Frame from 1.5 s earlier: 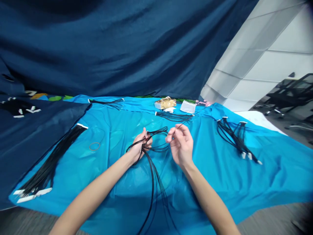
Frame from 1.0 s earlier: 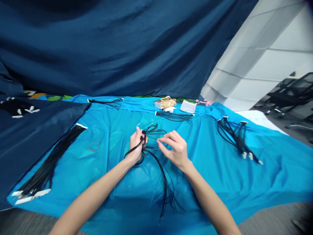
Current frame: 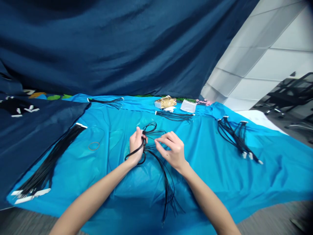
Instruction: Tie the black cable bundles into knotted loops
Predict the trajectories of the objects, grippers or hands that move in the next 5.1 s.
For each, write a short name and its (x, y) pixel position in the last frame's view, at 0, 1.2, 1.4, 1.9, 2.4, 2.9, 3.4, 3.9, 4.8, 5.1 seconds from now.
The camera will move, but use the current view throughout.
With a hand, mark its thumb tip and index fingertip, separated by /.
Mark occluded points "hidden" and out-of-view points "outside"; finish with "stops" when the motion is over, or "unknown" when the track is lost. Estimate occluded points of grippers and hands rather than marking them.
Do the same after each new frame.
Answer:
left hand: (139, 127)/(145, 139) (144, 125)/(147, 138) (145, 124)/(148, 138) (148, 126)/(149, 139) (150, 127)/(149, 140) (141, 127)/(146, 139) (138, 128)/(145, 139) stops
right hand: (157, 141)/(156, 142) (154, 147)/(150, 141) (150, 155)/(145, 150) (148, 154)/(143, 151) (148, 154)/(144, 153) (174, 130)/(174, 124) (155, 141)/(154, 144) stops

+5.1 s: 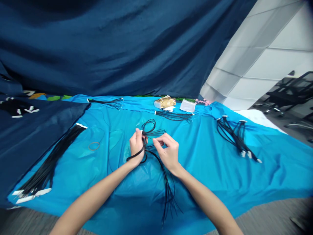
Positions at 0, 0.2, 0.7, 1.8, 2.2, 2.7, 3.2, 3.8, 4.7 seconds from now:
black cable bundle: (148, 146) (148, 146) (148, 147) (143, 147) (143, 147) (141, 148) (142, 148) (148, 145) (147, 144)
left hand: (137, 129)/(144, 139) (138, 129)/(145, 139) (143, 130)/(146, 140) (149, 130)/(147, 138) (148, 130)/(147, 138) (148, 130)/(147, 139) (150, 131)/(149, 139) (146, 127)/(149, 138) (136, 125)/(142, 136)
right hand: (155, 139)/(155, 145) (154, 140)/(153, 143) (152, 142)/(150, 142) (145, 153)/(142, 151) (146, 155)/(141, 152) (143, 155)/(139, 153) (143, 154)/(139, 151) (165, 130)/(160, 127) (159, 140)/(157, 139)

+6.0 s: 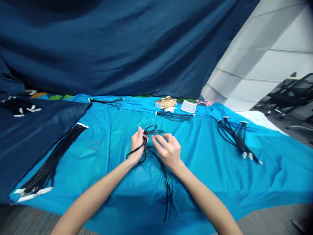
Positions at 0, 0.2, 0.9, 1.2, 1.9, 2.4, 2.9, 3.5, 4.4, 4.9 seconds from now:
black cable bundle: (148, 146) (148, 147) (148, 147) (148, 147) (149, 147) (149, 147) (149, 148) (147, 144) (139, 143) (138, 144)
left hand: (141, 127)/(146, 138) (143, 128)/(147, 139) (144, 128)/(148, 140) (143, 128)/(148, 140) (143, 128)/(148, 139) (144, 128)/(148, 140) (145, 129)/(146, 141) (141, 123)/(145, 135) (141, 125)/(142, 133) (139, 124)/(144, 135)
right hand: (156, 141)/(152, 138) (152, 140)/(151, 138) (152, 141)/(150, 140) (152, 141)/(151, 139) (152, 140)/(151, 140) (153, 138)/(153, 140) (151, 139)/(152, 142) (156, 148)/(151, 144) (140, 148)/(136, 147) (139, 148)/(135, 147)

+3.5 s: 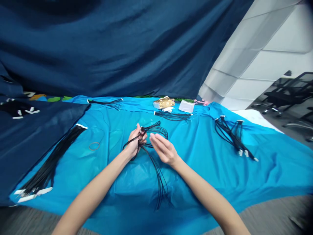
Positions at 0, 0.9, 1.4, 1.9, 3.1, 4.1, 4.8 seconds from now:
black cable bundle: (145, 144) (137, 143) (137, 143) (137, 143) (145, 145) stops
right hand: (154, 147)/(148, 143) (138, 148)/(134, 146) (137, 147)/(133, 147) (142, 141)/(139, 141) (149, 139)/(149, 139) (149, 137)/(149, 141) (147, 138)/(147, 144)

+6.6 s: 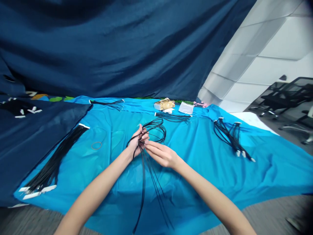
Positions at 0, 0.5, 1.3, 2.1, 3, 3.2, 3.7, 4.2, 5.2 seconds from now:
right hand: (151, 155)/(146, 153) (143, 149)/(137, 147) (149, 144)/(146, 142) (155, 140)/(154, 138) (154, 138)/(153, 139) (153, 138)/(153, 140) (152, 139)/(152, 141) (152, 138)/(152, 140) (152, 141)/(148, 135)

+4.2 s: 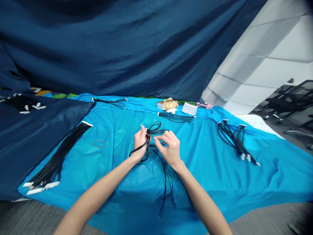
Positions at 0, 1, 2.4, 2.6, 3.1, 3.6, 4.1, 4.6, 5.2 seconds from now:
right hand: (156, 138)/(155, 140) (156, 141)/(152, 134) (184, 128)/(183, 120) (162, 140)/(160, 138) (157, 139)/(157, 140) (156, 139)/(156, 140) (155, 139)/(156, 140) (153, 139)/(152, 139) (154, 139)/(151, 135)

